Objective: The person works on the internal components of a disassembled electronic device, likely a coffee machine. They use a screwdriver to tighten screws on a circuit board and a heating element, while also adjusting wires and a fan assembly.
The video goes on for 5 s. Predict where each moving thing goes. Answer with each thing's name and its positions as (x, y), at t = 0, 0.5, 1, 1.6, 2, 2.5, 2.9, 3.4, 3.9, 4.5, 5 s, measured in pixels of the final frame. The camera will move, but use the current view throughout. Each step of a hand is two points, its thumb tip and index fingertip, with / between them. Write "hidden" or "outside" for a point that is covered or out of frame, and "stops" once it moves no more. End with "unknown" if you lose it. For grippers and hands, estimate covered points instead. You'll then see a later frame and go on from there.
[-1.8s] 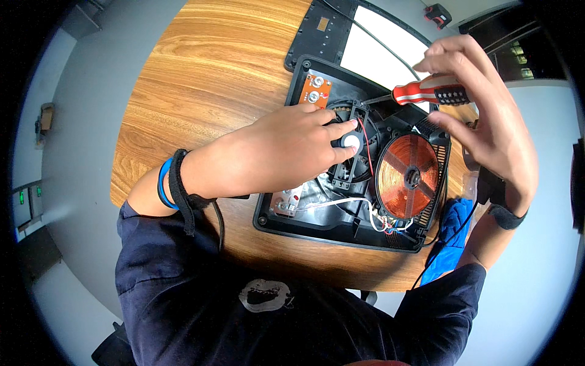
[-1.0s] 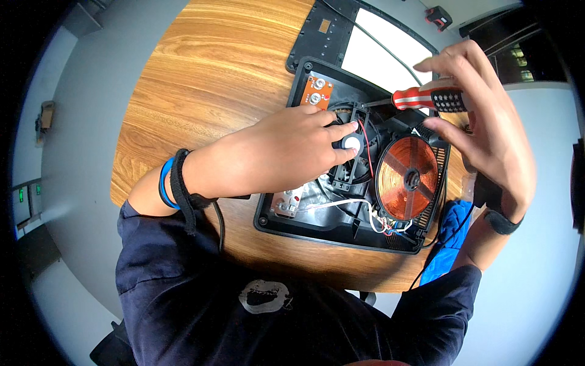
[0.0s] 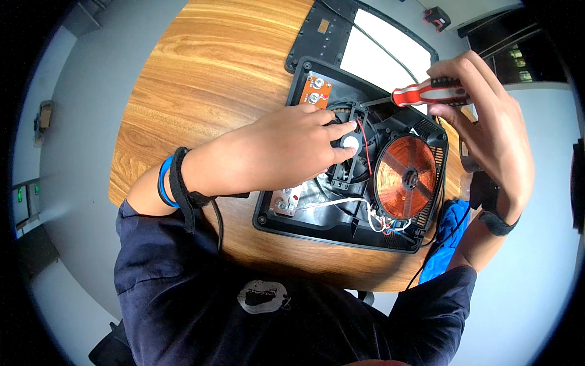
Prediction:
stars-and-stripes screwdriver: (416, 94) (414, 97) (418, 101) (473, 110) (449, 142) (458, 145) stops
small metal screw: hidden hidden hidden hidden hidden hidden hidden hidden hidden (407, 182) (375, 179)
left hand: (319, 159)/(351, 147) (318, 159)/(352, 146) (316, 161)/(349, 147) (314, 167)/(348, 149) (309, 171)/(343, 149) (309, 166)/(331, 145) (310, 165)/(330, 145) (319, 166)/(337, 147) (321, 165)/(342, 146) (340, 168)/(362, 148) (358, 178)/(354, 169)
right hand: (436, 115)/(437, 78) (434, 123)/(434, 78) (436, 118)/(432, 78) (480, 126)/(488, 123) (453, 159)/(461, 156) (476, 176)/(476, 178) (467, 191)/(468, 186) (475, 192)/(475, 189) (481, 191)/(478, 190) (414, 188)/(423, 181) (380, 186)/(397, 178)

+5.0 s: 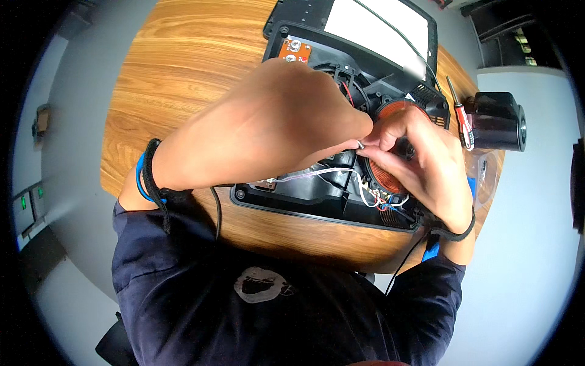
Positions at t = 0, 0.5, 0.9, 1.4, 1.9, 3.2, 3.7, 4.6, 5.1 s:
round copper induction coil: (398, 146) (398, 146) (398, 146) (398, 146) (398, 146) (406, 158) (384, 157) stops
left hand: (341, 144)/(336, 134) (339, 159)/(330, 146) (320, 163)/(339, 149) (294, 162)/(325, 148) (344, 151)/(371, 138) (388, 149)/(434, 112) (363, 146)/(404, 99) (351, 152)/(392, 97) (349, 150)/(389, 95)
right hand: (368, 153)/(386, 142) (369, 177)/(372, 159) (423, 151)/(421, 138) (453, 145)/(456, 135) (447, 152)/(448, 146) (469, 180)/(470, 173) (474, 178)/(477, 169) (476, 173)/(479, 169) (485, 176)/(485, 178)

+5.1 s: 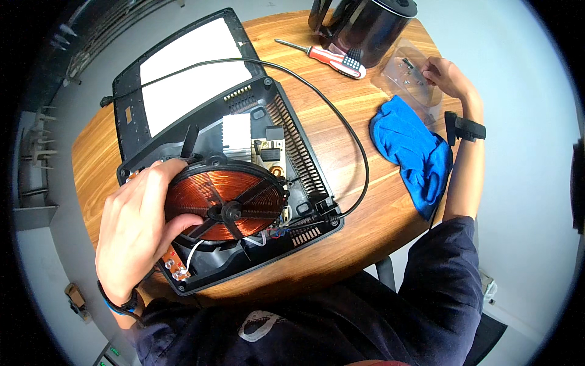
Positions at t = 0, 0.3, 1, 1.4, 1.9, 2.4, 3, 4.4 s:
round copper induction coil: (227, 206) (223, 202) (225, 201) (225, 201) (225, 202) (225, 206) (219, 196) (178, 187)
left hand: (196, 225)/(173, 168) (195, 215)/(173, 161) (195, 215)/(174, 160) (195, 214)/(175, 159) (196, 216)/(174, 161) (196, 224)/(175, 166) (176, 190)/(171, 154) (141, 151)/(150, 140)
right hand: (424, 72)/(425, 74) (423, 80)/(425, 79) (426, 94)/(425, 81) (426, 91)/(423, 83) (423, 93)/(423, 90) (428, 91)/(427, 87) (320, 137)/(324, 125) (301, 140)/(300, 130)

